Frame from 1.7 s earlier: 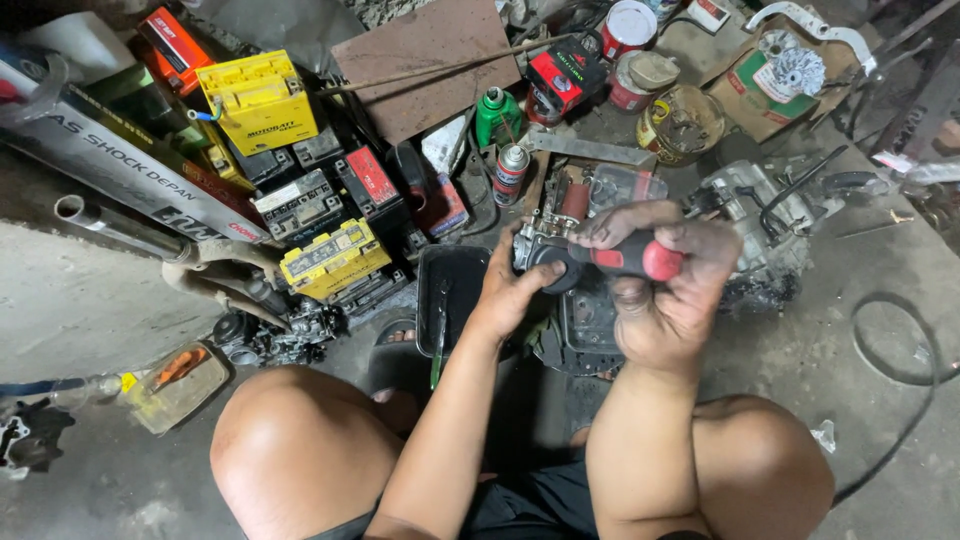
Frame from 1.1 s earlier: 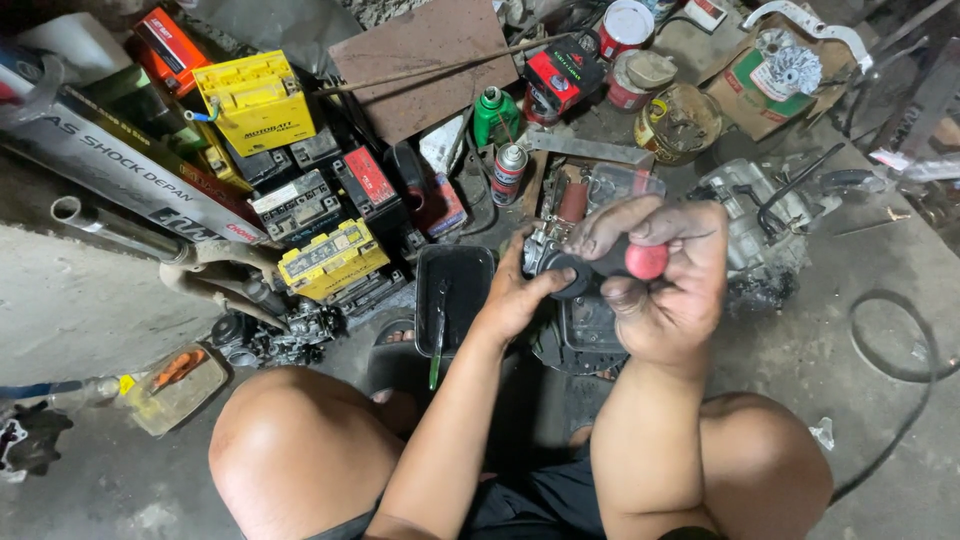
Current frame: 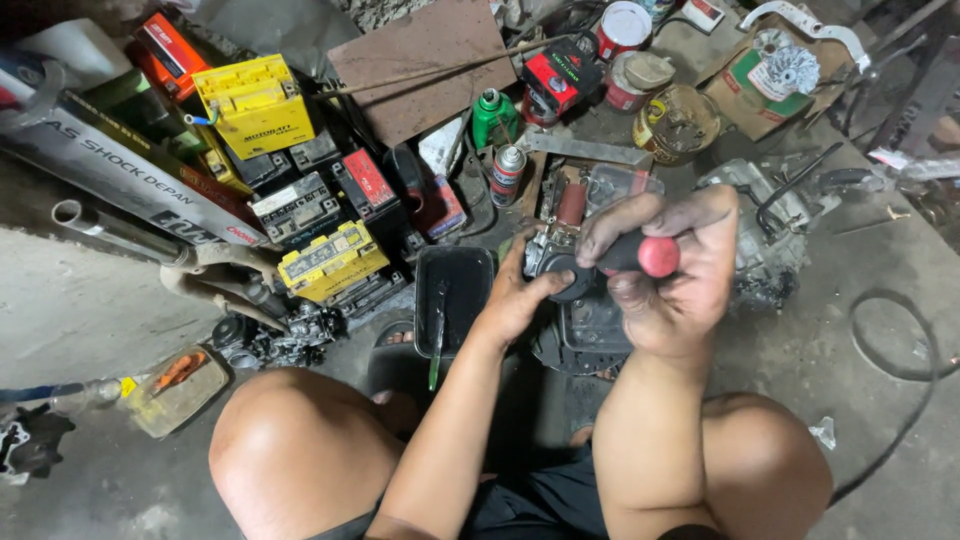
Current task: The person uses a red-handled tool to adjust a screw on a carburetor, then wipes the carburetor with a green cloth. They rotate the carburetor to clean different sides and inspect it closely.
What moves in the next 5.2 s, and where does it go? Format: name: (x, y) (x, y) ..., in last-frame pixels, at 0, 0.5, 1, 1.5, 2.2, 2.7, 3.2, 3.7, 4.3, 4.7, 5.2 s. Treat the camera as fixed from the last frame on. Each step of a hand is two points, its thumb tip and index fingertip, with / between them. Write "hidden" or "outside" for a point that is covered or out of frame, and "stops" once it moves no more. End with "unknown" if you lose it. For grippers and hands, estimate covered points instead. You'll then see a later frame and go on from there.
metal carburetor with black cap: (558, 261) (545, 261) (543, 259) (544, 233) (543, 239) (536, 239) (541, 241) (539, 243) (540, 243) (537, 237) (555, 246)
red and black screwdriver: (636, 255) (581, 243) (582, 238) (603, 200) (585, 203) (596, 206) (608, 216) (604, 218) (614, 214) (608, 210) (636, 185)
left hand: (574, 279)/(545, 231) (553, 271)/(529, 220) (548, 264)/(535, 218) (549, 236)/(537, 195) (548, 242)/(532, 197) (542, 246)/(527, 201) (552, 247)/(527, 206) (550, 250)/(527, 208) (554, 252)/(529, 208) (556, 246)/(523, 205) (572, 257)/(539, 214)
right hand: (620, 284)/(656, 224) (590, 254)/(569, 228) (594, 252)/(565, 227) (647, 202)/(584, 189) (598, 225)/(579, 182) (632, 222)/(583, 189) (666, 222)/(584, 203) (682, 229)/(578, 185) (663, 232)/(604, 194) (632, 236)/(593, 192) (638, 196)/(610, 165)

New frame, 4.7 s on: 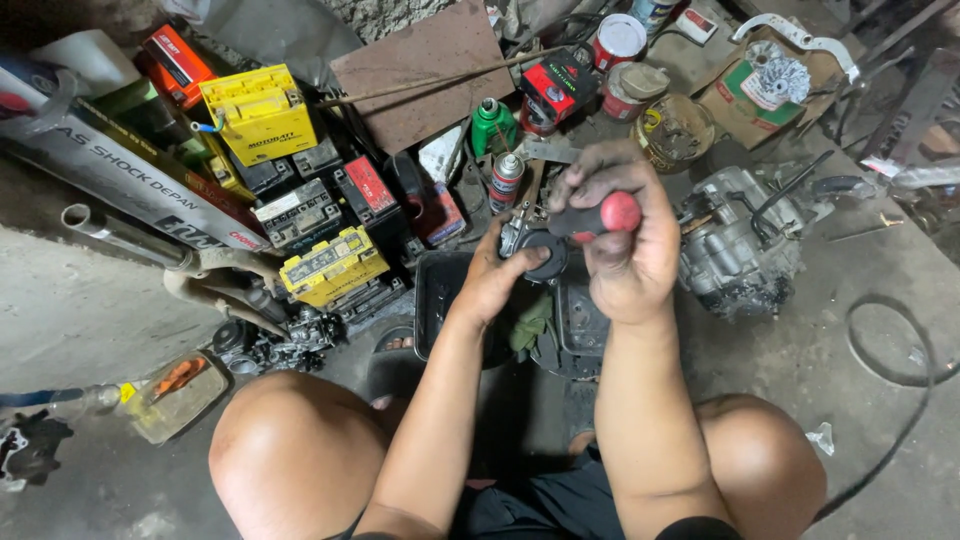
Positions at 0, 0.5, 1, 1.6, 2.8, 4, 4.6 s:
metal carburetor with black cap: (533, 245) (550, 254) stops
red and black screwdriver: (597, 218) (624, 193) (612, 215) (612, 223) (628, 225) (634, 216) (636, 217)
left hand: (551, 253)/(519, 213) (566, 264)/(534, 222) (571, 266)/(542, 224) (566, 262)/(535, 219) (565, 269)/(533, 225) (571, 262)/(528, 222) (559, 268)/(527, 222)
right hand: (619, 242)/(583, 199) (625, 204)/(600, 174) (647, 214)/(591, 209) (610, 241)/(603, 201) (648, 215)/(604, 227) (667, 204)/(614, 203) (695, 226)/(611, 205)

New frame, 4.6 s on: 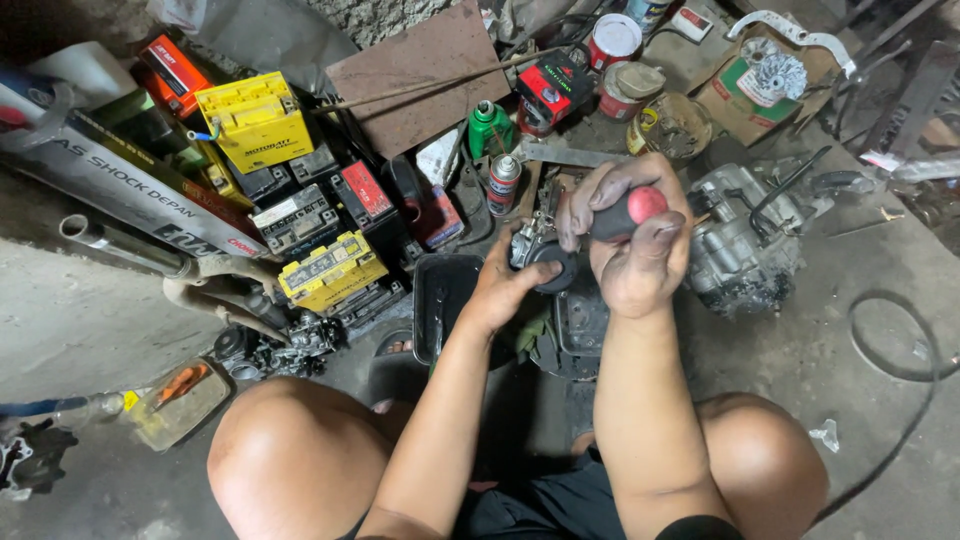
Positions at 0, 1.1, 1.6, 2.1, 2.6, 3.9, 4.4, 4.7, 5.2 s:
metal carburetor with black cap: (542, 255) (540, 256) (538, 253) (521, 236) (514, 233) (476, 218) (481, 218) (487, 220) (498, 223)
red and black screwdriver: (626, 214) (587, 218) (622, 191) (627, 171) (550, 197) (517, 282) (520, 279) (589, 230) (578, 261)
left hand: (555, 268)/(524, 222) (560, 260)/(526, 222) (555, 258)/(519, 219) (516, 234)/(509, 206) (491, 219)/(499, 200) (430, 194)/(474, 190) (438, 194)/(478, 195) (446, 196)/(487, 201) (461, 199)/(495, 206)
right hand: (683, 223)/(602, 204) (603, 250)/(561, 198) (636, 223)/(583, 165) (571, 180)/(593, 163) (487, 261)/(535, 182) (504, 279)/(524, 261) (509, 282)/(527, 276) (579, 257)/(597, 239) (565, 278)/(589, 260)

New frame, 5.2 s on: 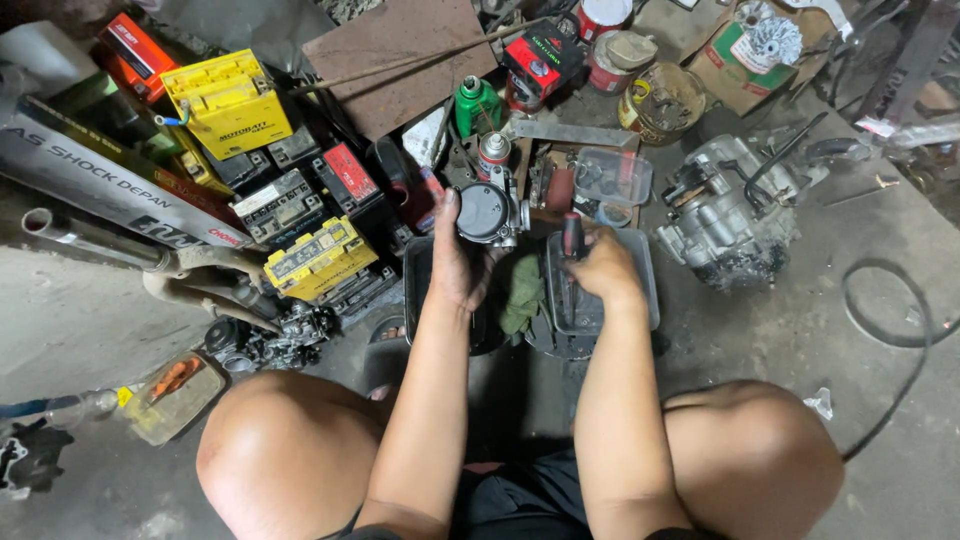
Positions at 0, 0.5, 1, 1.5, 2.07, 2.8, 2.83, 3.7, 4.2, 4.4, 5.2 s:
metal carburetor with black cap: (489, 210) (489, 210) (484, 209) (486, 207) (487, 205) (501, 203) (500, 201) (537, 210) (537, 207) (536, 219) (535, 218)
green cloth: (522, 295) (522, 295) (500, 314) (496, 279) (520, 220) hidden hidden (636, 226) hidden (647, 247) (633, 252)
left hand: (450, 187)/(486, 192) (456, 188)/(478, 194) (450, 184)/(483, 187) (448, 186)/(478, 189) (464, 191)/(469, 178) (520, 218)/(491, 173) (519, 219)/(491, 174) (516, 202)/(519, 159) (522, 203)/(516, 168) (542, 245)/(521, 172) (573, 278)/(518, 164)
right hand: (560, 263)/(584, 244) (549, 250)/(574, 228) (527, 260)/(530, 263) (514, 254)/(525, 248) (593, 223)/(588, 185) (531, 209)/(563, 172) (524, 218)/(560, 174) (603, 172)/(600, 152) (574, 191)/(592, 161) (596, 186)/(593, 171) (607, 190)/(594, 182)

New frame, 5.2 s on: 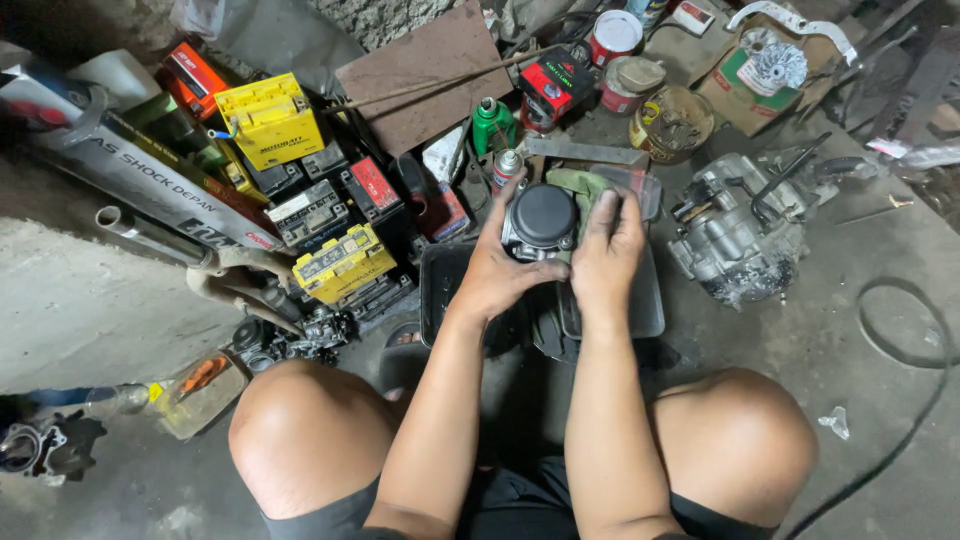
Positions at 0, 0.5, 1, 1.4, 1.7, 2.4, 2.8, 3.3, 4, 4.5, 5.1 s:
metal carburetor with black cap: (542, 222) (535, 219) (517, 224) (511, 228) (519, 230) (534, 233) (523, 238) (511, 241) (527, 236) (523, 226) (536, 228)
green cloth: (586, 198) (595, 202) (566, 209) (559, 216) (569, 216) (587, 227) (576, 241) (546, 228) (583, 230) (564, 221) (580, 219)
left hand: (575, 277)/(526, 172) (575, 239)/(506, 175) (552, 239)/(492, 186) (548, 253)/(486, 188) (553, 256)/(492, 189) (556, 269)/(516, 182) (537, 233)/(527, 210) (522, 208)/(535, 212) (545, 224)/(537, 231) (552, 253)/(524, 228) (569, 257)/(532, 228)
right hand: (610, 197)/(598, 190) (606, 212)/(621, 186) (545, 215)/(557, 195) (539, 234)/(546, 211) (575, 221)/(567, 210) (587, 218)/(584, 198) (582, 216)/(581, 202) (550, 253)/(545, 230) (604, 211)/(598, 205) (554, 224)/(567, 221) (586, 208)/(576, 201)

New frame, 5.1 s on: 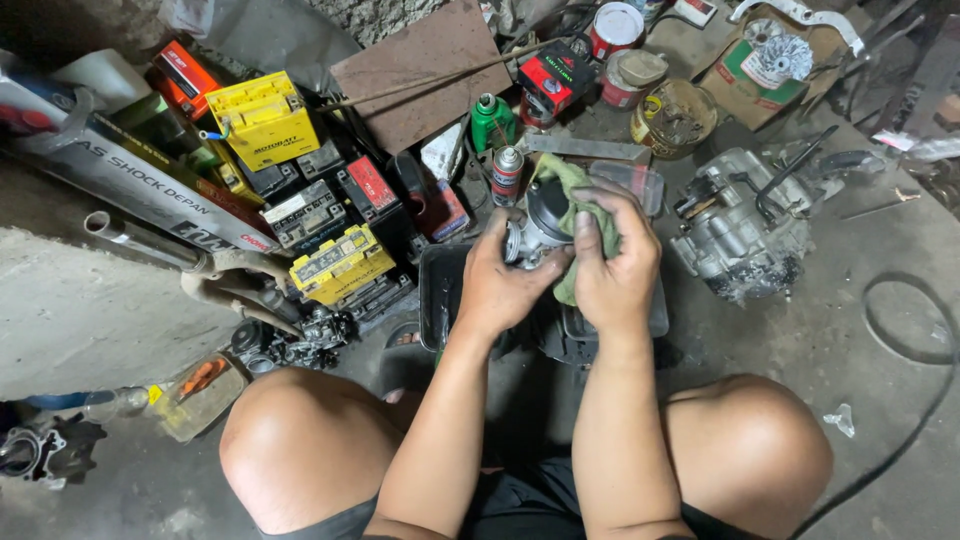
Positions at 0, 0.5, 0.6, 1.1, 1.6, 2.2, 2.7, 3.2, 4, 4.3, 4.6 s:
metal carburetor with black cap: (537, 225) (537, 231) (536, 230) (539, 241) (543, 235) (524, 225) (493, 213) (501, 220) (517, 239) (511, 243) (516, 234)
green cloth: (582, 216) (585, 219) (587, 219) (579, 214) (588, 246) (578, 239) (550, 233) (567, 250) (575, 246) (568, 266) (569, 261)
left hand: (570, 254)/(533, 225) (560, 260)/(521, 223) (560, 263)/(520, 229) (563, 266)/(524, 216) (560, 263)/(523, 225) (527, 222)/(528, 218) (479, 195)/(518, 214) (494, 209)/(510, 211) (488, 224)/(550, 229) (478, 215)/(546, 223) (468, 169)/(501, 216)
right hand: (588, 204)/(578, 197) (583, 211)/(578, 200) (580, 209)/(574, 200) (587, 209)/(591, 190) (589, 210)/(584, 200) (599, 207)/(584, 193) (532, 258)/(539, 227) (535, 257)/(560, 236) (593, 211)/(586, 203) (563, 227)/(558, 211) (555, 228)/(562, 213)

